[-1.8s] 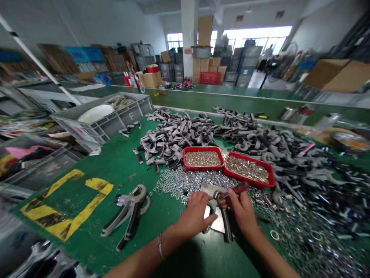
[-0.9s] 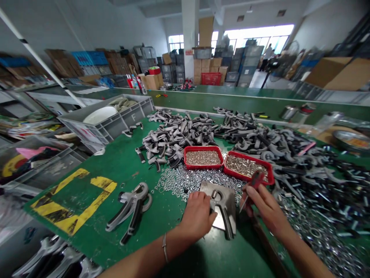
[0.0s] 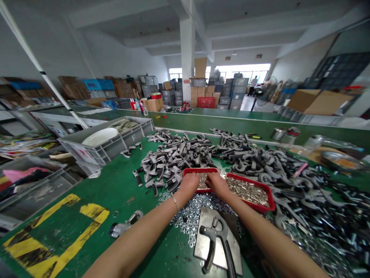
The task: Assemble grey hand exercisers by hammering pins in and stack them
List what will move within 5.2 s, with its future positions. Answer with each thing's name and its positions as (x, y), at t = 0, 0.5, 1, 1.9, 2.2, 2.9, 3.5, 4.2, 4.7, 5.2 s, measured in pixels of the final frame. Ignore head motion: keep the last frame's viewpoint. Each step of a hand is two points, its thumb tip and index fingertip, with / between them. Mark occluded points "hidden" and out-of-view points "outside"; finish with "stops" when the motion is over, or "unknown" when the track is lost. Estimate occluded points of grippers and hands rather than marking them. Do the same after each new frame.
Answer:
wooden-handled claw hammer: (260, 261) (260, 261) (260, 261) (260, 261) (260, 261) (260, 261) (260, 261) (252, 251) (247, 244) (247, 238)
left hand: (196, 179)/(196, 179) (219, 235)/(216, 235) (216, 238)/(219, 234) (200, 185)/(201, 186) (198, 183)/(196, 180) (196, 179)/(196, 179) (210, 229)/(209, 229) (196, 224)/(198, 225) (204, 227)/(205, 231) (217, 214)/(217, 218)
right hand: (205, 181)/(206, 177) (223, 210)/(224, 215) (230, 236)/(230, 241) (221, 234)/(220, 237) (221, 236)/(220, 236) (221, 235)/(221, 237) (220, 236)/(218, 237) unknown

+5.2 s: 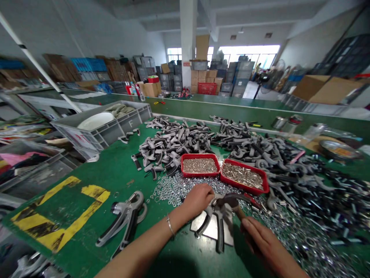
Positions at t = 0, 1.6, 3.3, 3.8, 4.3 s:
grey hand exerciser: (214, 214) (213, 214) (127, 212) stops
wooden-handled claw hammer: (240, 214) (242, 196) (248, 250) stops
grey and black exerciser handle: (136, 161) (136, 161) hidden hidden (171, 222)
black-knobbed adjusting screw: hidden hidden hidden (334, 227) (312, 211)
left hand: (213, 195)/(213, 198) (208, 207)/(207, 207) unknown
right hand: (242, 219)/(241, 233) (238, 203)/(237, 211) (259, 264)/(258, 270) (326, 226)/(319, 226) (299, 210)/(305, 217)

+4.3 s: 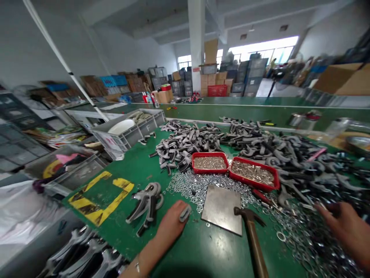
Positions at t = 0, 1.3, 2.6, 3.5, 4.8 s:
grey and black exerciser handle: (184, 214) (196, 222) (211, 220) (215, 221) (220, 208)
black-knobbed adjusting screw: (328, 208) (219, 228) (221, 223) (228, 229) (228, 216)
left hand: (188, 213)/(191, 214) (214, 226)/(214, 226) (216, 232)/(215, 217) (215, 230)/(216, 215) (226, 206)/(228, 210)
right hand: (314, 207)/(322, 215) (220, 227)/(221, 229) (221, 219)/(222, 217) (235, 227)/(236, 224) (257, 218)/(254, 214)

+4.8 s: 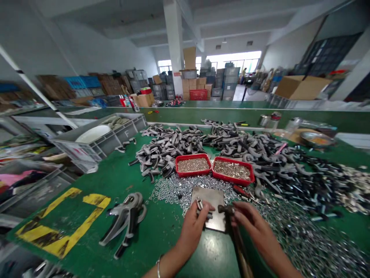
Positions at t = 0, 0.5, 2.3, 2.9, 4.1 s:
black-knobbed adjusting screw: (209, 215) (210, 219) (212, 219) (212, 224) (213, 228)
left hand: (207, 205)/(210, 209) (206, 207)/(208, 208) (201, 205)/(204, 209) (202, 213)/(203, 216) (205, 214)/(208, 213)
right hand: (236, 212)/(233, 208) (213, 221)/(213, 221) (214, 228)/(213, 221) (211, 213)/(207, 242) (206, 231)/(209, 235)

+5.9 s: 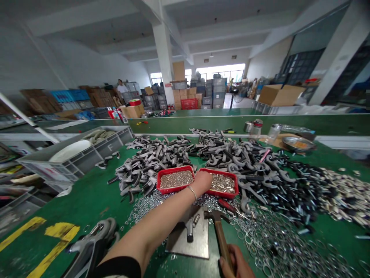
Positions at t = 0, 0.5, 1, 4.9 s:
wooden-handled claw hammer: hidden (217, 240) (218, 238) (236, 241)
grey and black exerciser handle: (188, 227) (188, 227) (188, 226) outside
left hand: (213, 183)/(211, 176) (209, 178)/(208, 177) (191, 209)/(190, 213) outside/(156, 277)

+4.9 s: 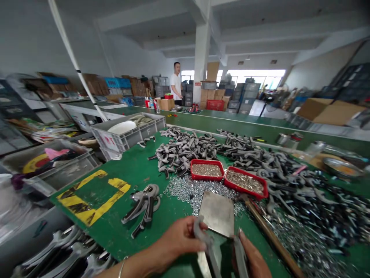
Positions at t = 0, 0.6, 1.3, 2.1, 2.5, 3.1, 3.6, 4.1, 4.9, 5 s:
wooden-handled claw hammer: (269, 232) (269, 232) (269, 232) (269, 232) (269, 232) (269, 232) (269, 232) (260, 224) (248, 213) (244, 215)
grey and black exerciser handle: (240, 255) (216, 242) (218, 242) (209, 235) (223, 217) (223, 217) (222, 217) (221, 218) (225, 219) (224, 218)
grey hooked exerciser handle: (206, 246) (227, 242) (229, 246) (225, 228) (214, 208) (214, 208) (215, 208) (218, 200) (217, 206) (214, 203)
left hand: (208, 249)/(208, 229) (222, 216)/(223, 225) (224, 219)/(223, 229) (233, 239)/(224, 215) (234, 192)/(229, 187) (238, 177)/(237, 178) (230, 184)/(231, 186) (219, 202)/(217, 205) (221, 224)/(222, 203) (220, 223)/(217, 197)
right hand: (239, 243)/(232, 240) (230, 219)/(230, 224) (230, 229)/(228, 233) (226, 218)/(223, 221) (244, 180)/(245, 182) (244, 175)/(241, 176) (232, 199)/(231, 204) (232, 202)/(230, 205) (250, 220)/(246, 217) (246, 222)/(242, 221)

